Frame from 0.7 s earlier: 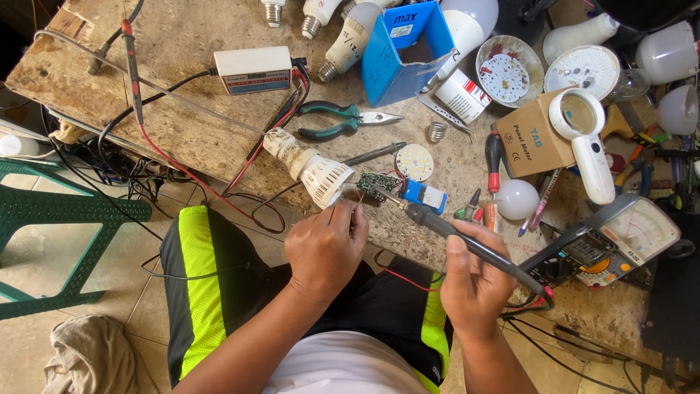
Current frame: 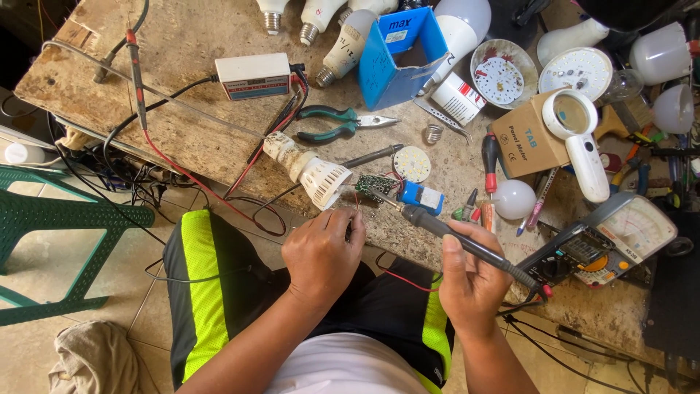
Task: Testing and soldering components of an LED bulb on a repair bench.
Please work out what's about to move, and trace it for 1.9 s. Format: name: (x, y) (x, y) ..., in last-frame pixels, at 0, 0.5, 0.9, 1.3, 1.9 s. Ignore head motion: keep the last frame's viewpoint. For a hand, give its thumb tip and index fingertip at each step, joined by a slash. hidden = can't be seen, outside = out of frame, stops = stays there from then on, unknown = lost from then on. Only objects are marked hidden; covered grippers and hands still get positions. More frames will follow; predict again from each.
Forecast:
black soldering iron: (454, 236) (443, 233) (444, 235) (460, 242) (648, 332)
thin solder wire: (357, 207) (355, 208) (354, 208) (358, 220) (494, 152)
left hand: (355, 211)/(349, 217) (354, 211)/(345, 230) (350, 211)/(344, 232) (359, 223)/(353, 234) (495, 162)/(477, 173)
right hand: (451, 242)/(451, 228) (436, 237)/(438, 223) (437, 240)/(439, 226) (458, 252)/(462, 237) (660, 359)/(670, 353)

